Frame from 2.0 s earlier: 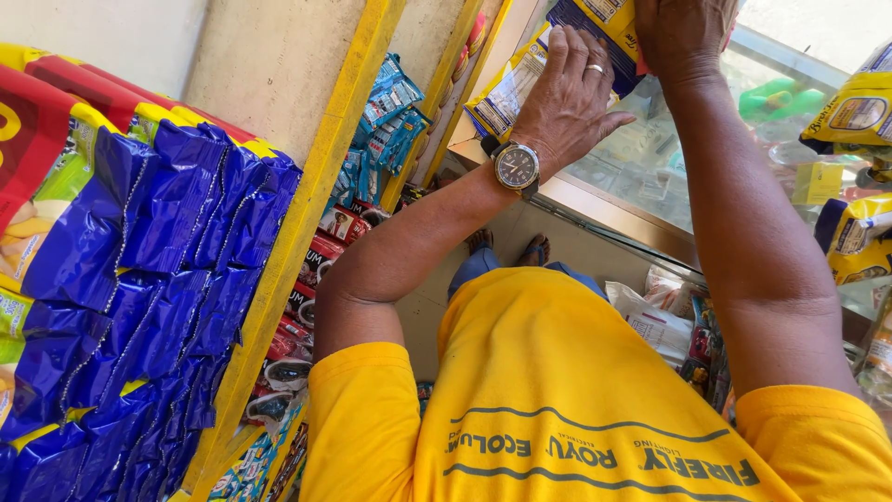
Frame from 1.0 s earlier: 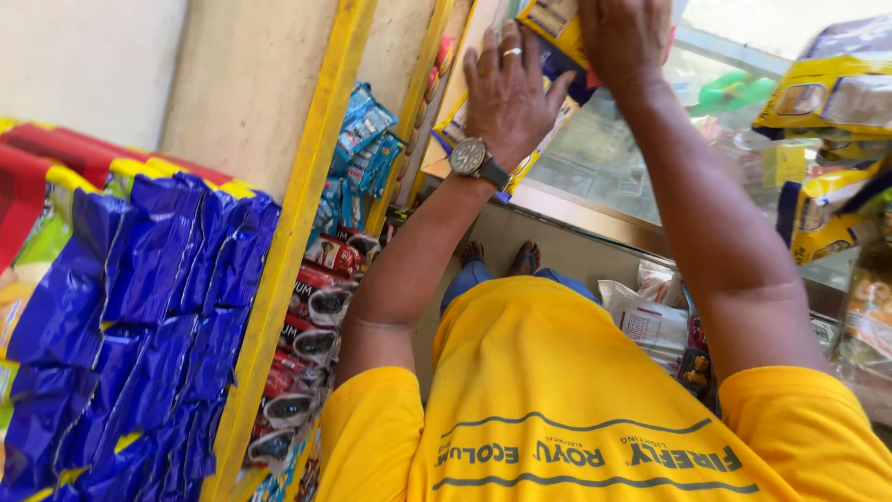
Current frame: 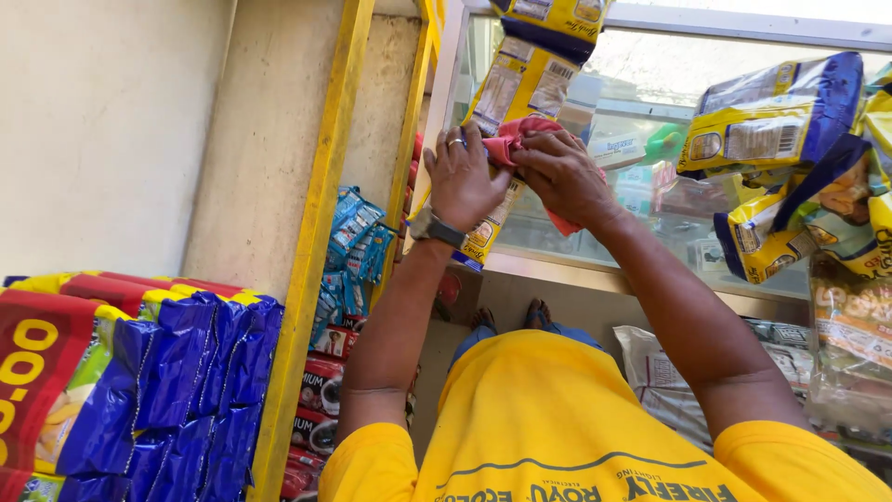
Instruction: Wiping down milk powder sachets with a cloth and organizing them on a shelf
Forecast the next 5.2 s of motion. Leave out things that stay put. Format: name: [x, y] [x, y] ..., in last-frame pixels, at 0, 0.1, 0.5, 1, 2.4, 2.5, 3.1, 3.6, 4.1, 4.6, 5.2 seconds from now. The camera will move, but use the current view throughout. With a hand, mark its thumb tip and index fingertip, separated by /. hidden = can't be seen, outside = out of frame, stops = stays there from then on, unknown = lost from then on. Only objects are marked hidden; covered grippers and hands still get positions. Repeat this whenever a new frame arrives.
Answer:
strip of yellow and blue milk powder sachets: [513, 105] [517, 105] [529, 116] [524, 142] [499, 167] [498, 167] [500, 168] [507, 134] [500, 163] [503, 165] [504, 157]
pink cloth: [527, 146] [537, 151] [616, 114] [626, 108] [501, 75] [494, 72] [502, 73] [492, 163] [495, 57] [502, 68] [579, 112]
left hand: [509, 170]/[471, 121] [518, 152]/[474, 114] [552, 75]/[506, 52] [534, 119]/[526, 93] [496, 189]/[483, 178] [497, 189]/[482, 179] [495, 190]/[482, 177] [500, 192]/[485, 170] [496, 186]/[480, 180] [497, 188]/[483, 179] [495, 179]/[478, 177]
right hand: [515, 168]/[510, 159] [530, 153]/[522, 144] [632, 88]/[627, 79] [648, 75]/[644, 69] [503, 79]/[503, 63] [498, 70]/[498, 54] [508, 75]/[502, 55] [505, 173]/[489, 158] [496, 52]/[511, 42] [494, 67]/[506, 40] [589, 100]/[601, 99]

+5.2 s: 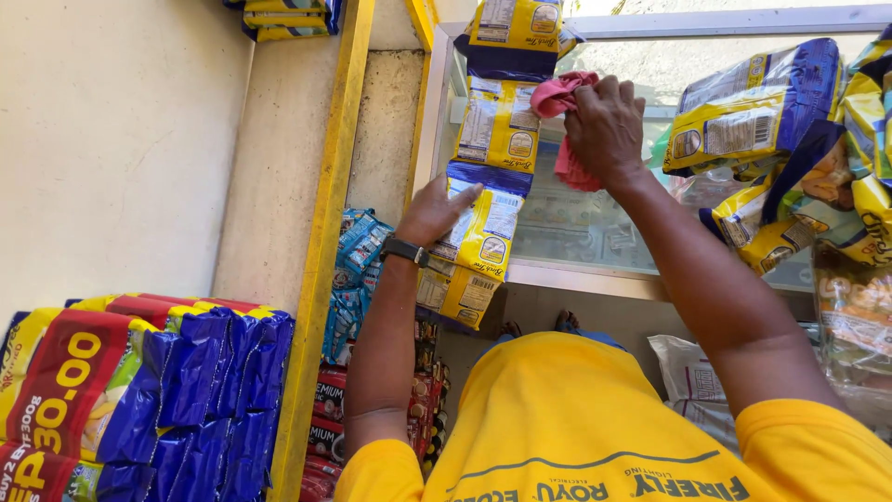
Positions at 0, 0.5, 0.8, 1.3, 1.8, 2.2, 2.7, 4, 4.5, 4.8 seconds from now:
strip of yellow and blue milk powder sachets: [491, 167] [496, 154] [506, 135] [519, 143] [508, 152] [507, 109] [514, 144] [505, 156] stops
pink cloth: [563, 119] [574, 119] [577, 122] [596, 113] [573, 238] [584, 77] [589, 76] [514, 90] [497, 135] [514, 95]
left hand: [482, 188]/[470, 188] [511, 68]/[473, 61] [521, 59]/[508, 62] [503, 111]/[504, 115] [488, 60]/[497, 62] [480, 76]/[494, 76] [478, 168]/[483, 168] [475, 191]/[470, 200] stops
right hand: [571, 107]/[583, 104] [581, 107]/[591, 104] [579, 105]/[590, 97] [602, 82]/[608, 93] [525, 192]/[528, 201] outside outside [507, 72]/[520, 68] [498, 123]/[498, 118] [513, 92]/[524, 89]

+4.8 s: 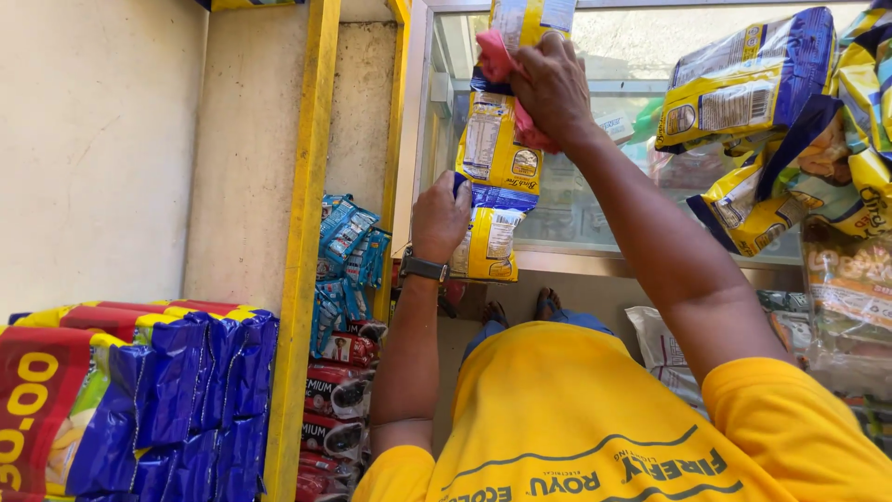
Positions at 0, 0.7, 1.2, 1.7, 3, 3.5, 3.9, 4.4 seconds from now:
strip of yellow and blue milk powder sachets: [502, 151] [500, 149] [507, 166] [495, 114] [498, 143] [492, 146] [510, 159] [477, 123]
pink cloth: [507, 77] [507, 94] [474, 152] [468, 160] [535, 78] [539, 77] [544, 81] [471, 143]
left hand: [466, 184]/[469, 189] [471, 181]/[462, 185] [465, 182]/[458, 181] [461, 180]/[458, 176] [501, 46]/[466, 59] [512, 73]/[485, 69] [532, 87]/[514, 96] [470, 167]/[464, 174]
right hand: [507, 73]/[518, 70] [504, 85]/[510, 69] [460, 147]/[444, 131] [476, 152]/[458, 143] [530, 78]/[536, 65] [533, 67]/[547, 68] [529, 83]/[538, 83] [461, 124]/[448, 120]

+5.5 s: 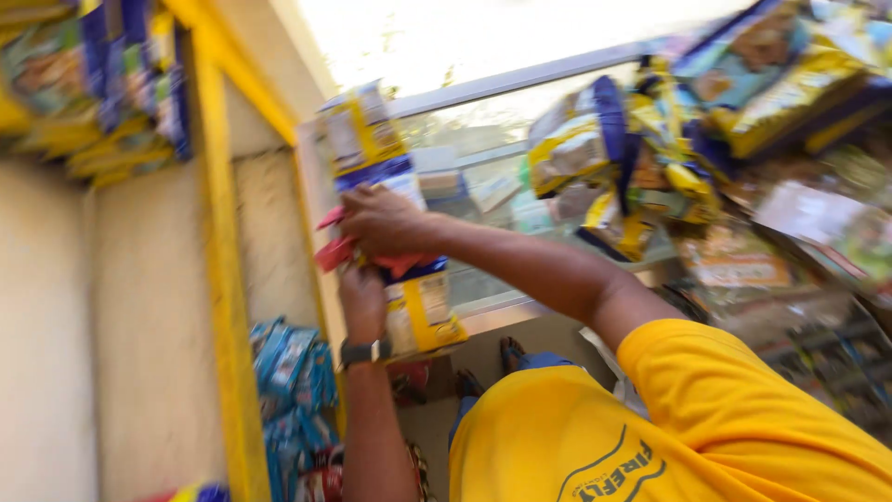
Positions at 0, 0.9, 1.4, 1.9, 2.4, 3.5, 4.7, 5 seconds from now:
strip of yellow and blue milk powder sachets: [390, 202] [396, 222] [390, 223] [394, 218] [395, 227] [402, 254] [396, 243] [399, 251]
pink cloth: [355, 251] [368, 194] [399, 205] [432, 186] [473, 224] [356, 215] [343, 125] [346, 200]
left hand: [368, 265]/[372, 262] [372, 250]/[378, 264] [377, 241]/[371, 253] [373, 162]/[355, 188] [381, 191]/[379, 205] [381, 224]/[370, 198] [377, 223]/[370, 219] [381, 227]/[370, 215]
right hand: [353, 242]/[346, 236] [365, 194]/[360, 180] [402, 206]/[393, 189] [426, 170]/[423, 173] [460, 213]/[458, 205] [366, 222]/[355, 211] [347, 121]/[362, 126] [354, 204]/[342, 195]

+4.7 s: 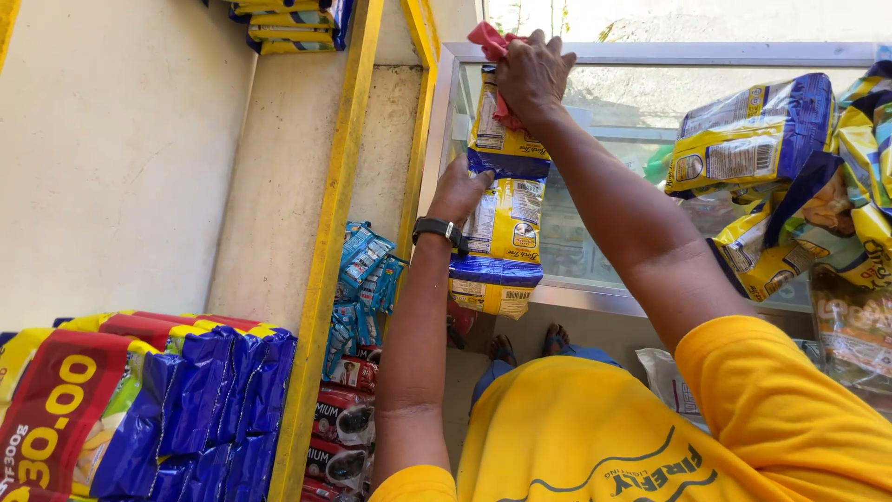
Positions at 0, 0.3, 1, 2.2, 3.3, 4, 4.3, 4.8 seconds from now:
pink cloth: [496, 59] [474, 137] [492, 137] [475, 141] [535, 97] [608, 125] [632, 150] [632, 150]
right hand: [502, 55]/[514, 66] [480, 143]/[473, 131] [507, 139]/[495, 136] [482, 135]/[474, 130] [539, 98]/[533, 81] [595, 136]/[636, 110] [540, 175]/[554, 165] [549, 169]/[543, 170]

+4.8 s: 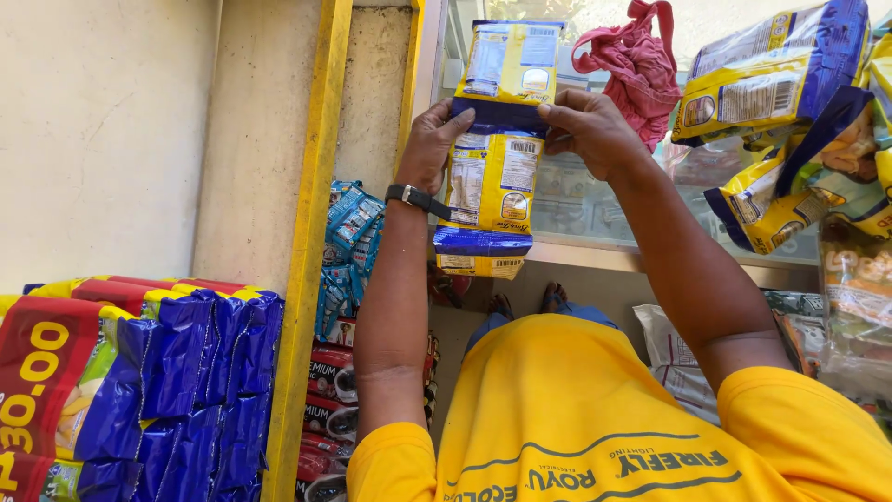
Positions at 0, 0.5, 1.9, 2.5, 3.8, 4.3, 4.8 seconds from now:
strip of yellow and blue milk powder sachets: [496, 153] [482, 180] [474, 185] [485, 185] [530, 134] [526, 106] [508, 149]
left hand: [476, 114]/[479, 101] [452, 126]/[458, 119] [449, 162]/[454, 156] [442, 177]/[452, 161] [505, 224]/[515, 211] [494, 175]/[503, 179] [486, 145]/[495, 139]
right hand: [540, 109]/[534, 111] [528, 122]/[512, 126] [504, 138]/[506, 132] [538, 164]/[529, 144] unknown

